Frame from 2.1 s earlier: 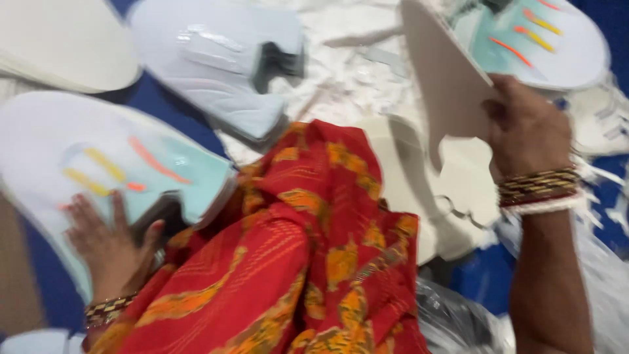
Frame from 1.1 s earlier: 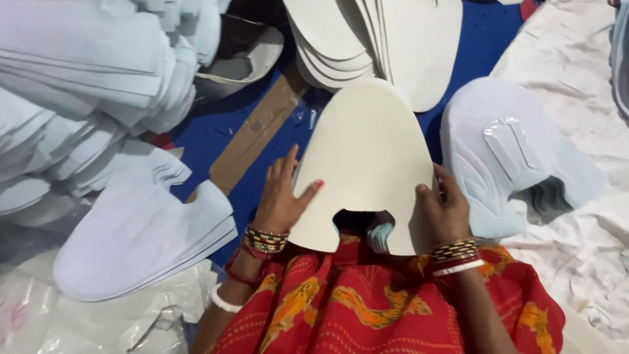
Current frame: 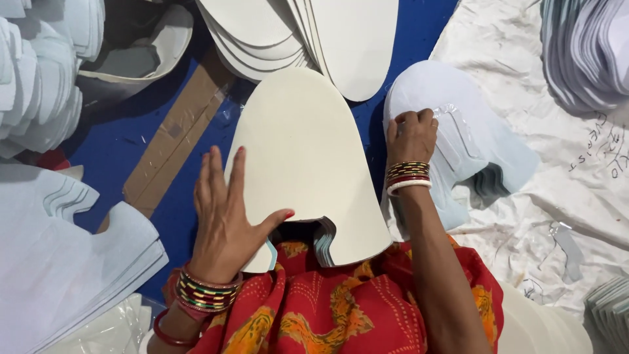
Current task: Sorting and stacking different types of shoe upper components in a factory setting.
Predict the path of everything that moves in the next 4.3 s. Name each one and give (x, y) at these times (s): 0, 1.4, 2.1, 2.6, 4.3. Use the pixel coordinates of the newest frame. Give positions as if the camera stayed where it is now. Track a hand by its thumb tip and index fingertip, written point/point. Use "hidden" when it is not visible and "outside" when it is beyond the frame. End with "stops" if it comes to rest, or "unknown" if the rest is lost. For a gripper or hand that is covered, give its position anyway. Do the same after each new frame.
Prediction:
pale blue mesh shoe upper with U-shaped patch: (454, 133) (447, 110) (446, 103) (456, 109) outside
left hand: (293, 216)/(239, 146) (395, 104)/(395, 106) (398, 103)/(400, 106) (399, 94)/(397, 87) (397, 46)/(374, 51)
right hand: (392, 123)/(399, 125) (399, 118)/(407, 120) (409, 100)/(412, 101) (441, 115)/(438, 118) outside

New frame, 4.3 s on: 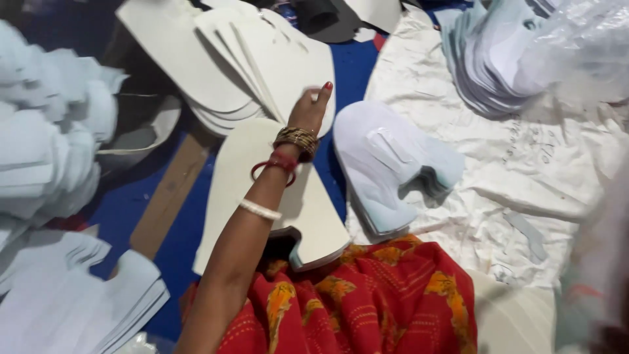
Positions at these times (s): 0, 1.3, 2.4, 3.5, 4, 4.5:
pale blue mesh shoe upper with U-shaped patch: (598, 280) (250, 191) (255, 190) (253, 193) stops
left hand: (329, 89)/(319, 96) (218, 226)/(233, 219) (219, 228)/(236, 221) (238, 228)/(235, 215) (238, 227)/(236, 214) (237, 228)/(231, 209)
right hand: (502, 226)/(497, 188) (243, 222)/(249, 214) (251, 216)/(261, 218) (244, 223)/(253, 223) (246, 225)/(254, 225) (282, 202)/(288, 205)

